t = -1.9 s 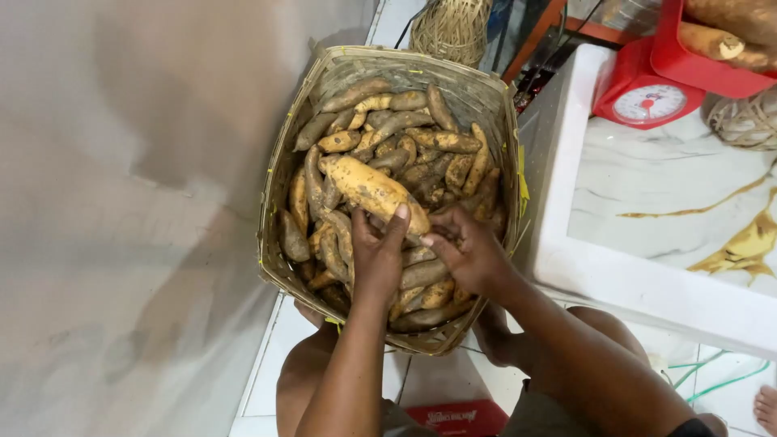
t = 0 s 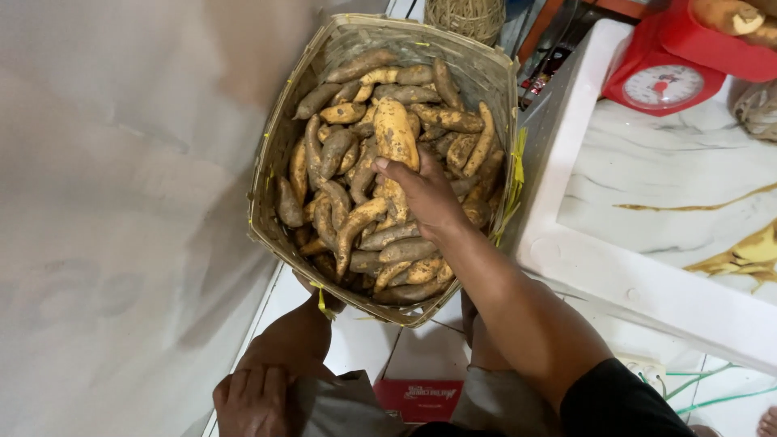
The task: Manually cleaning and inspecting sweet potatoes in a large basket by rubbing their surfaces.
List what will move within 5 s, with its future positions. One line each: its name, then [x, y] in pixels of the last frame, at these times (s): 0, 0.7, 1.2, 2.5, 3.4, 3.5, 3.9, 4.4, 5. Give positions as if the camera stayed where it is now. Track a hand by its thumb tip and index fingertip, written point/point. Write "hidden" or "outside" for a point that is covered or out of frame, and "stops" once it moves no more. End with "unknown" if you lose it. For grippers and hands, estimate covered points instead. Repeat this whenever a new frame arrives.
large yellow sweet potato: [395, 151] [394, 163] [409, 155] [387, 164] [365, 172] [362, 172] [350, 174] [343, 182] [337, 201]
left hand: [289, 385]/[281, 378] [379, 213]/[385, 206] [393, 188]/[399, 181] [381, 158]/[381, 151] [361, 164]/[362, 164] [358, 163]/[358, 165] [341, 160]/[343, 165] [336, 169]/[333, 183] [329, 182]/[328, 191]
right hand: [380, 165]/[420, 148] [377, 190]/[389, 164] [397, 177]/[404, 157] [372, 199]/[393, 152] [362, 207]/[373, 174] [362, 207]/[373, 174] [419, 229]/[434, 208] [432, 219]/[438, 210] [430, 216]/[439, 210]

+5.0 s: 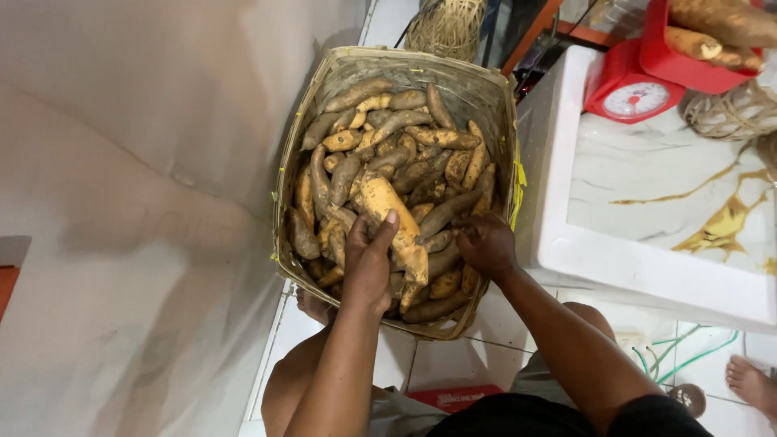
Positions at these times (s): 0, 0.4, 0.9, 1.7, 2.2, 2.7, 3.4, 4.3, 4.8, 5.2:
large yellow sweet potato: [396, 227] [409, 214] [410, 215] [409, 212] [400, 206] [401, 191] [412, 201] [415, 186] [419, 190] [414, 183]
left hand: [389, 210]/[383, 217] [406, 197]/[400, 209] [406, 197]/[400, 200] [404, 199]/[392, 193] [399, 184]/[381, 195] [390, 191]/[379, 177] [380, 191]/[400, 179] [400, 191]/[391, 164] [398, 195]/[396, 164] [397, 196]/[390, 165]
right hand: [456, 231]/[464, 224] [456, 233]/[461, 226] [459, 232]/[463, 225] [461, 233]/[464, 226] [436, 258]/[424, 197] [402, 221]/[414, 180] [414, 157]/[398, 186] [407, 161]/[400, 164] [407, 152]/[401, 157] [411, 141]/[396, 159]

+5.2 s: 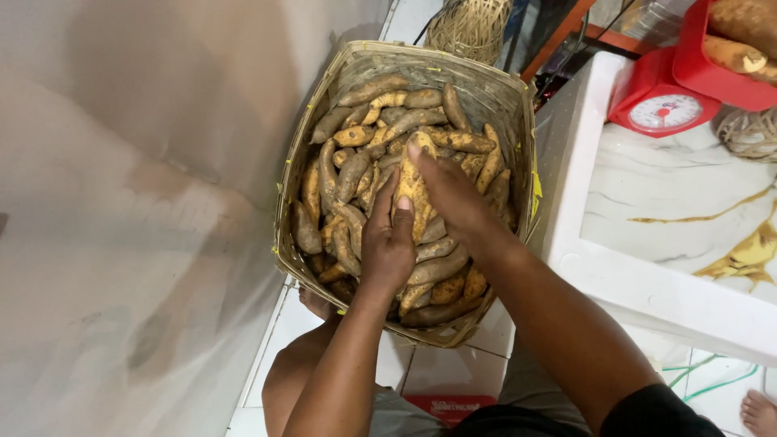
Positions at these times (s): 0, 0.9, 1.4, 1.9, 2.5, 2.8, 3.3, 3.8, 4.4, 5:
large yellow sweet potato: [415, 188] [425, 188] [417, 185] [416, 184] [417, 183] [414, 184] [410, 190] [421, 208] [420, 198] [427, 203]
left hand: [396, 201]/[392, 168] [394, 202]/[398, 176] [394, 192]/[395, 166] [395, 192]/[394, 168] [384, 199]/[394, 184] [382, 198]/[394, 187] [376, 196]/[389, 185] [393, 200]/[408, 181] [392, 193]/[399, 181] [404, 191]/[408, 178]
right hand: [414, 145]/[399, 162] [446, 126]/[433, 151] unknown

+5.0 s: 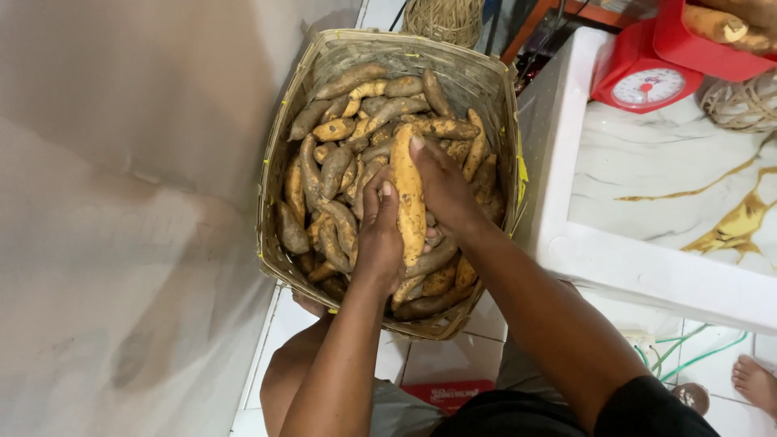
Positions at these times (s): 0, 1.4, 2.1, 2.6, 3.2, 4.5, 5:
large yellow sweet potato: [408, 194] [408, 188] [412, 191] [419, 187] [411, 177] [410, 181] [425, 193]
left hand: [383, 184]/[387, 169] [372, 187]/[389, 186] [378, 188]/[387, 177] [391, 186]/[400, 167] [391, 191]/[398, 173] [398, 188]/[392, 172] [403, 185]/[419, 187]
right hand: [416, 137]/[403, 142] [384, 199]/[394, 178] [398, 214]/[402, 170] [409, 174]/[410, 165] [418, 157]/[415, 163] [412, 135]/[396, 161] [433, 117]/[405, 154]

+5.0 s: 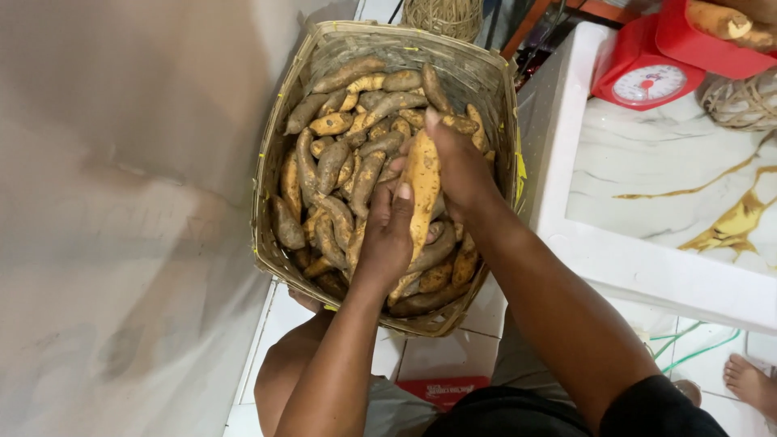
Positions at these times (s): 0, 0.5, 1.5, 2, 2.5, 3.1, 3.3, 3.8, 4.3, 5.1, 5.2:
large yellow sweet potato: [421, 189] [410, 180] [409, 181] [410, 178] [414, 174] [417, 178] [413, 178] [403, 171] [397, 180] [397, 211] [398, 198]
left hand: [399, 181]/[416, 183] [404, 188]/[390, 172] [383, 191]/[399, 190] [384, 182]/[404, 188] [402, 193]/[406, 177] [396, 184]/[403, 180] [404, 186]/[401, 179] [406, 204]/[383, 177] [407, 193]/[387, 175] [376, 164]/[372, 177] [415, 191]/[397, 183]
right hand: [430, 112]/[402, 149] [407, 124]/[401, 156] [404, 135]/[407, 152] [388, 172]/[392, 168] [398, 152]/[398, 164] [396, 192]/[401, 178] [410, 169]/[404, 166] [467, 141]/[446, 154] [409, 247]/[405, 225] [397, 277]/[408, 229] [396, 269]/[397, 226]

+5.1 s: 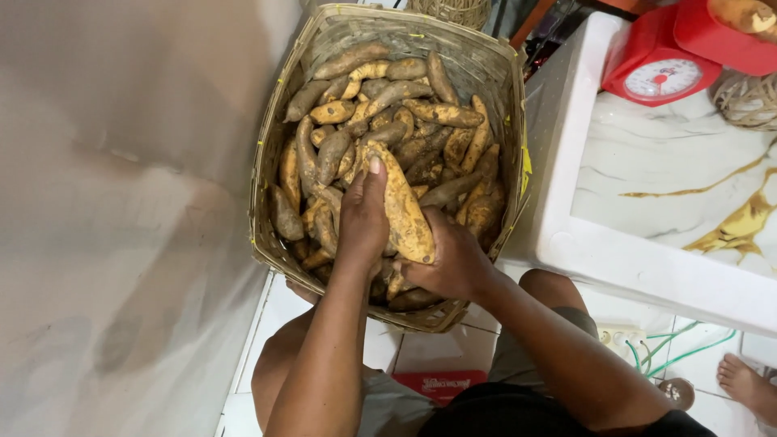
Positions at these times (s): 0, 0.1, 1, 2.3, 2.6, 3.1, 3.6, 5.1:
large yellow sweet potato: [399, 204] [401, 191] [401, 209] [395, 205] [396, 188] [397, 187] [393, 180] [395, 207]
left hand: [380, 155]/[374, 168] [420, 184]/[401, 175] [378, 166]/[401, 173] [408, 174]/[397, 178] [436, 202]/[383, 162] [435, 200]/[388, 166] [429, 194]/[389, 162] [400, 182]/[372, 159]
right hand: [398, 272]/[410, 223] [398, 263]/[399, 220] [385, 286]/[381, 240] [389, 270]/[408, 224] [394, 254]/[391, 227] [399, 254]/[393, 226] [383, 245]/[386, 216] [389, 275]/[397, 230]

